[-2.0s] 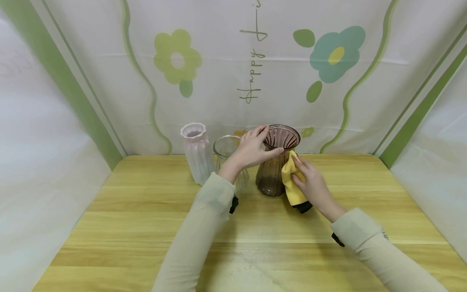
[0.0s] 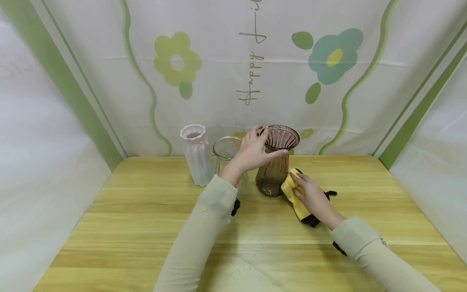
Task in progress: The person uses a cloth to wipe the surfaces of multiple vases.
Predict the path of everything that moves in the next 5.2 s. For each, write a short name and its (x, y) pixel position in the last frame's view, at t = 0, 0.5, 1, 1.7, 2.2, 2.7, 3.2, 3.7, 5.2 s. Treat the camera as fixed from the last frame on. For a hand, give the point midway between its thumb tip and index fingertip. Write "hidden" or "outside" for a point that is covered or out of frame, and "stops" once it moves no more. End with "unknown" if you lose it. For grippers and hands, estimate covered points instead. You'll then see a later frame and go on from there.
yellow and black cloth: (298, 199) (294, 182) (294, 185) (296, 195) (294, 177) (296, 193) (294, 190) (292, 179) (291, 179)
right hand: (293, 182) (295, 164) (293, 168) (293, 177) (294, 159) (292, 176) (292, 172) (293, 161) (292, 163)

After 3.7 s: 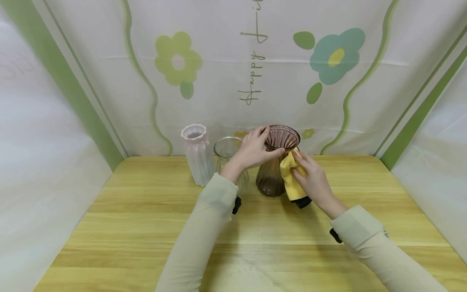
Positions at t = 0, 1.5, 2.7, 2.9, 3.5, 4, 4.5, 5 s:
yellow and black cloth: (293, 179) (292, 180) (293, 178) (294, 179) (297, 196) (293, 179) (293, 183) (297, 196)
right hand: (294, 161) (294, 163) (295, 160) (294, 162) (294, 179) (294, 162) (293, 167) (293, 180)

